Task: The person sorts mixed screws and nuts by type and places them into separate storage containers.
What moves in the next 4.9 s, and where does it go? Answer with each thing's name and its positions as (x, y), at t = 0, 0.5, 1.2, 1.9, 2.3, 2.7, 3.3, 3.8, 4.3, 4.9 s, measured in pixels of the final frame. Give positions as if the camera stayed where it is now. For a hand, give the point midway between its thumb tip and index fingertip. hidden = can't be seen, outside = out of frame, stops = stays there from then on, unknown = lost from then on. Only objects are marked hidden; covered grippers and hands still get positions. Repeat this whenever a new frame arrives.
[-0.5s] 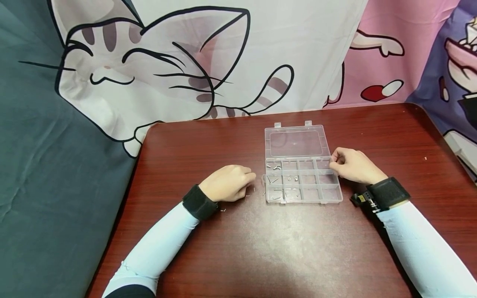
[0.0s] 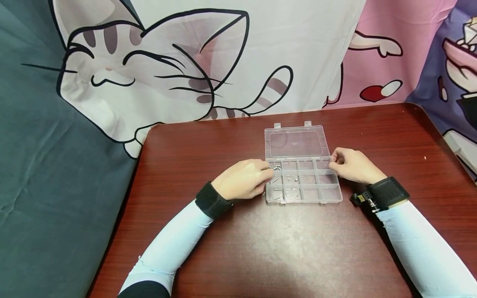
small silver screw: (269, 180) (296, 186) (301, 188) hidden hidden hidden hidden hidden hidden hidden
thin silver screw: (254, 190) (254, 190) (254, 190) (254, 190) (254, 190) (254, 190) (255, 190) (256, 189) (255, 187) (265, 184)
left hand: (258, 180) (284, 184) (298, 190) (286, 187) (257, 179) (246, 185) (249, 190) (247, 189) (244, 187) (254, 183)

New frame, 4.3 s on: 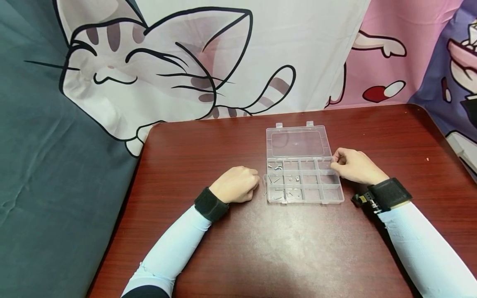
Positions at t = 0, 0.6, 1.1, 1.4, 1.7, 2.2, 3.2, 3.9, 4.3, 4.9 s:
thin silver screw: (256, 186) (266, 184) (287, 186) (295, 189) (298, 189) (300, 189) hidden hidden hidden hidden
left hand: (245, 187) (255, 182) (275, 184) (285, 186) (288, 187) (299, 191) (262, 183) (243, 196) stops

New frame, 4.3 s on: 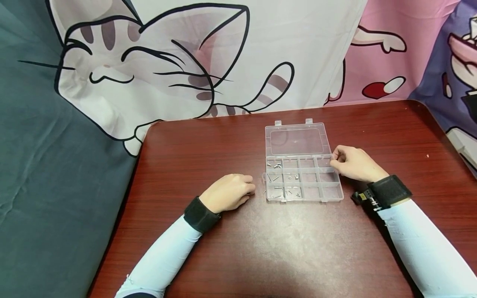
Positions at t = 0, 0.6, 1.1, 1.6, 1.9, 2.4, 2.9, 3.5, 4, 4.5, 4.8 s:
small silver screw: (250, 195) (253, 195) (254, 194) (260, 185) (268, 182) (291, 185) (300, 188) (299, 188) hidden hidden hidden
left hand: (242, 195) (241, 196) (239, 195) (245, 187) (253, 182) (275, 185) (286, 187) (287, 187) (308, 194) (278, 181) (258, 183)

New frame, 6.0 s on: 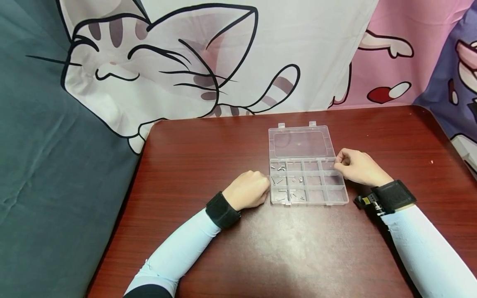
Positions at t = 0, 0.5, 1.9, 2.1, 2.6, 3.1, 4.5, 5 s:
thin silver screw: (268, 190) (264, 187) (286, 185) (296, 187) (305, 192) (304, 191) hidden hidden
left hand: (256, 192) (250, 189) (275, 183) (284, 185) (292, 189) (296, 189) (252, 174) (244, 179)

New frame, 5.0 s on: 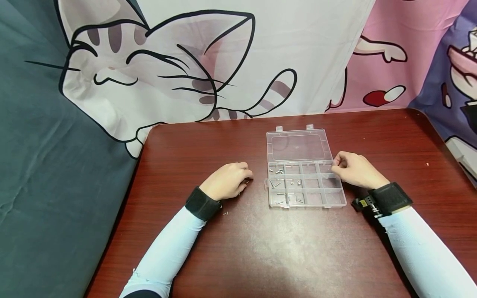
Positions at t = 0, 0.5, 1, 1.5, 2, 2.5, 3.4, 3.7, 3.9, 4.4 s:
tiny silver nut: (247, 181) (249, 181) (251, 181) (251, 180) (251, 179) (268, 173) (313, 177) (318, 178) (317, 178) hidden
left hand: (242, 182) (243, 183) (242, 182) (239, 183) (239, 181) (254, 176) (297, 178) (302, 179) (302, 180) (325, 184)

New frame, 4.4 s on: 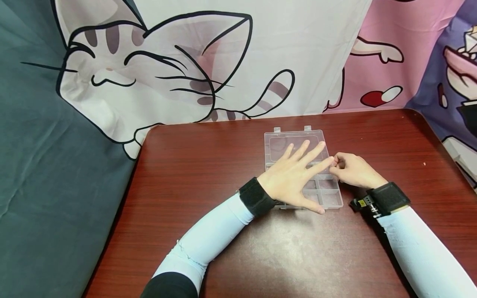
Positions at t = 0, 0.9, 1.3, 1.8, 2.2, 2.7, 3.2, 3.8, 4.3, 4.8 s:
short silver screw: (223, 215) (223, 215) (223, 215) (223, 215) (223, 215) (228, 213) (233, 210) (236, 206) (241, 201) (268, 184)
left hand: (323, 184) (270, 181) (246, 187) (226, 212) (220, 215) (219, 214) (219, 210) (223, 207) (228, 201) (254, 185)

